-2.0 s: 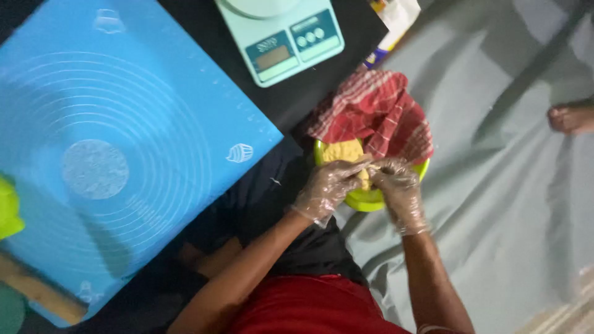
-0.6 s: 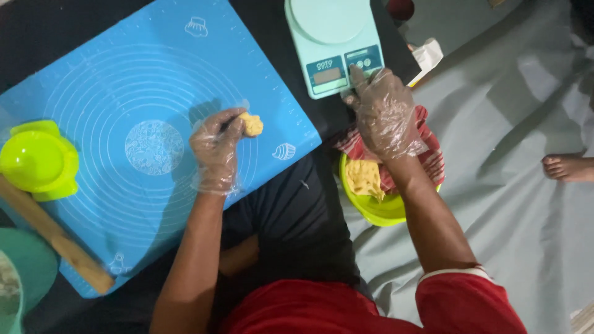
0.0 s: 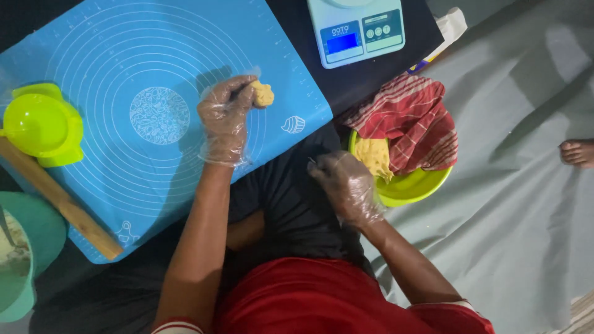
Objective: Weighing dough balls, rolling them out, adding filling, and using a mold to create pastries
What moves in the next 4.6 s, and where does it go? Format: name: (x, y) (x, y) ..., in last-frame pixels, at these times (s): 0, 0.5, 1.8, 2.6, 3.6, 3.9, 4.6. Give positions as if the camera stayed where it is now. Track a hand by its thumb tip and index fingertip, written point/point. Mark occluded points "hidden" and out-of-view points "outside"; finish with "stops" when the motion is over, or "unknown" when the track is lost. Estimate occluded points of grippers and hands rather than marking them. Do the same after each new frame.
small piece of yellow dough: (262, 94) (274, 102) (310, 149) (318, 154) (347, 125) (349, 74) outside
left hand: (254, 84)/(250, 78) (269, 92)/(266, 89) (312, 138)/(304, 127) (322, 150)/(311, 141) (350, 106)/(344, 99) (345, 60)/(345, 53) (278, 68)/(281, 54)
right hand: (309, 171)/(319, 163) (326, 155)/(324, 155) (331, 162)/(350, 158) (348, 153)/(352, 159) (335, 128)/(350, 91) (339, 69)/(337, 58) (433, 105)/(473, 8)

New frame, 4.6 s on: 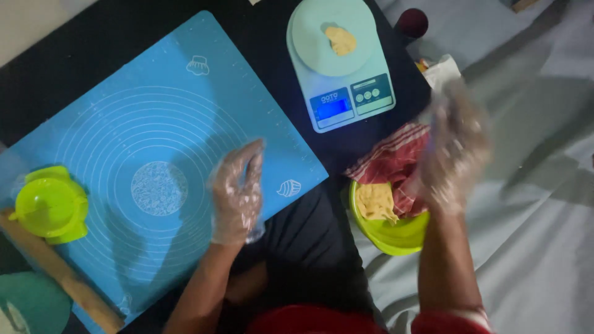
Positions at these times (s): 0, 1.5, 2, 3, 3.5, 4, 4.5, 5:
small piece of yellow dough: (340, 40) (340, 40) (303, 62) (182, 177) (182, 176) (171, 176) (169, 184) (171, 177)
left hand: (258, 158)/(261, 143) (381, 213)/(395, 202) (211, 228)/(203, 215) (175, 174)/(167, 168) (150, 189)/(156, 187) (154, 181)/(152, 180) (148, 192)/(152, 187) (151, 184)/(147, 182)
right hand: (410, 197)/(438, 108) (399, 194)/(392, 196) (306, 77)/(286, 49) (148, 221)/(139, 201) (163, 186)/(180, 193) (153, 213)/(150, 200) (149, 202)/(141, 164) (358, 196)/(370, 182)

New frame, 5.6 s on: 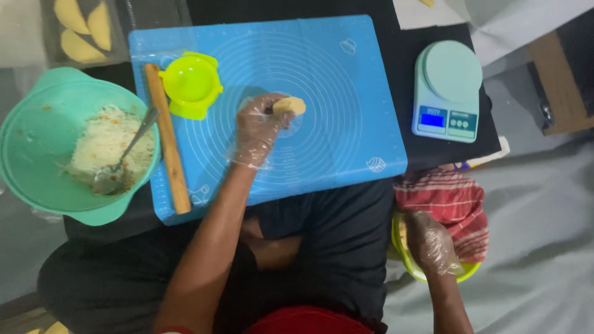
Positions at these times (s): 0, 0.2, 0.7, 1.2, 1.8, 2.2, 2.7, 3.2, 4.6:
small piece of yellow dough: (290, 106) (291, 107) (298, 107) (289, 108) (291, 124) (287, 104) (283, 113) (290, 119) (290, 117)
left hand: (293, 110)/(282, 97) (292, 108)/(282, 104) (298, 110)/(289, 103) (283, 100)/(277, 99) (294, 107)/(292, 105) (279, 103)/(277, 102) (273, 99)/(272, 101) (283, 104)/(283, 110) (283, 106)/(282, 110)
right hand: (412, 222)/(409, 216) (373, 181)/(372, 169) (302, 99)/(300, 98) (280, 109)/(286, 102) (290, 100)/(285, 103) (278, 115)/(289, 92) (288, 105)/(286, 116) (298, 99)/(292, 106) (303, 106)/(298, 110)

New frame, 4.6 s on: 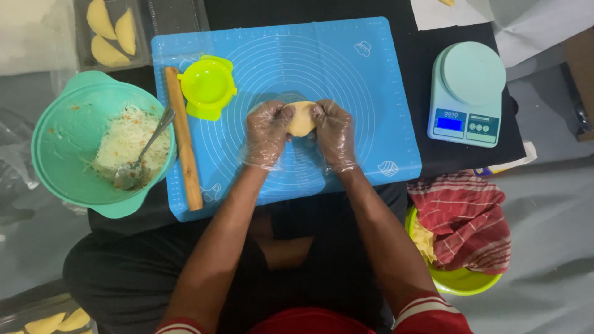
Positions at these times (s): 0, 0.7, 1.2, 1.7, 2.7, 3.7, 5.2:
left hand: (293, 106)/(292, 110) (298, 104)/(296, 102) (294, 102)/(294, 102) (301, 107)/(297, 106) (291, 104)/(287, 99) (294, 107)/(290, 100) (310, 111)/(305, 96)
right hand: (313, 107)/(308, 111) (297, 117)/(304, 98) (323, 102)/(312, 100) (303, 114)/(307, 118) (300, 110)/(311, 99) (300, 113)/(309, 98) (303, 105)/(304, 105)

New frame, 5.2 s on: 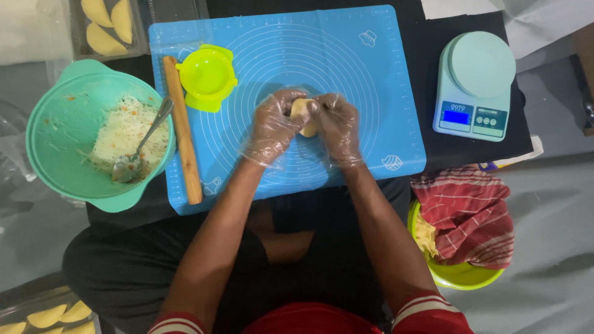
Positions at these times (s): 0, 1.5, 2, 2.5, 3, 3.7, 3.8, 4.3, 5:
wooden rolling pin: (182, 130) (182, 130) (182, 130) (182, 130) (182, 130) (182, 130) (182, 130) (182, 130) (200, 129)
left hand: (312, 103)/(307, 87) (303, 107)/(291, 83) (303, 105)/(292, 78) (294, 98)/(287, 73) (300, 92)/(281, 58) (298, 96)/(280, 67) (298, 95)/(282, 71) (263, 159)/(251, 123) (189, 254)/(190, 238)
right hand: (306, 97)/(307, 97) (314, 101)/(312, 103) (317, 83)/(314, 86) (307, 97)/(312, 94) (321, 82)/(320, 73) (315, 86)/(314, 80) (311, 89)/(311, 83) (255, 95)/(256, 84) (196, 155)/(198, 134)

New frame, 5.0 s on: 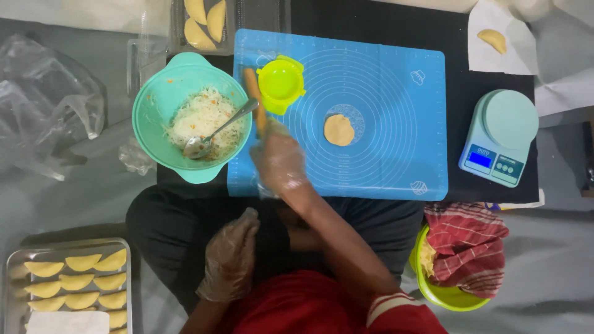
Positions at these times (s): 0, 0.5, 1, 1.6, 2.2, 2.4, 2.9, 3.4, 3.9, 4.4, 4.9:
wooden rolling pin: (262, 125) (367, 145) (369, 134) (367, 129) (367, 127) (368, 121) (370, 108) (373, 100) (367, 117) (366, 126) (367, 136)
left hand: (251, 229)/(254, 217) (344, 139)/(347, 114) (349, 105)/(352, 75) (367, 122)/(343, 79) (348, 135)/(335, 82) (350, 133)/(338, 86) (338, 128)/(337, 86) (345, 92)/(339, 59) (360, 100)/(359, 69) (341, 128)/(347, 96) (337, 146)/(343, 113)
right hand: (263, 149)/(265, 130) (375, 154)/(377, 144) (364, 121)/(361, 101) (369, 110)/(373, 82) (371, 101)/(360, 62) (373, 84)/(363, 52) (365, 76)/(374, 29) (375, 93)/(368, 84) (361, 110)/(359, 104) (365, 122)/(356, 104) (371, 139)/(356, 121)

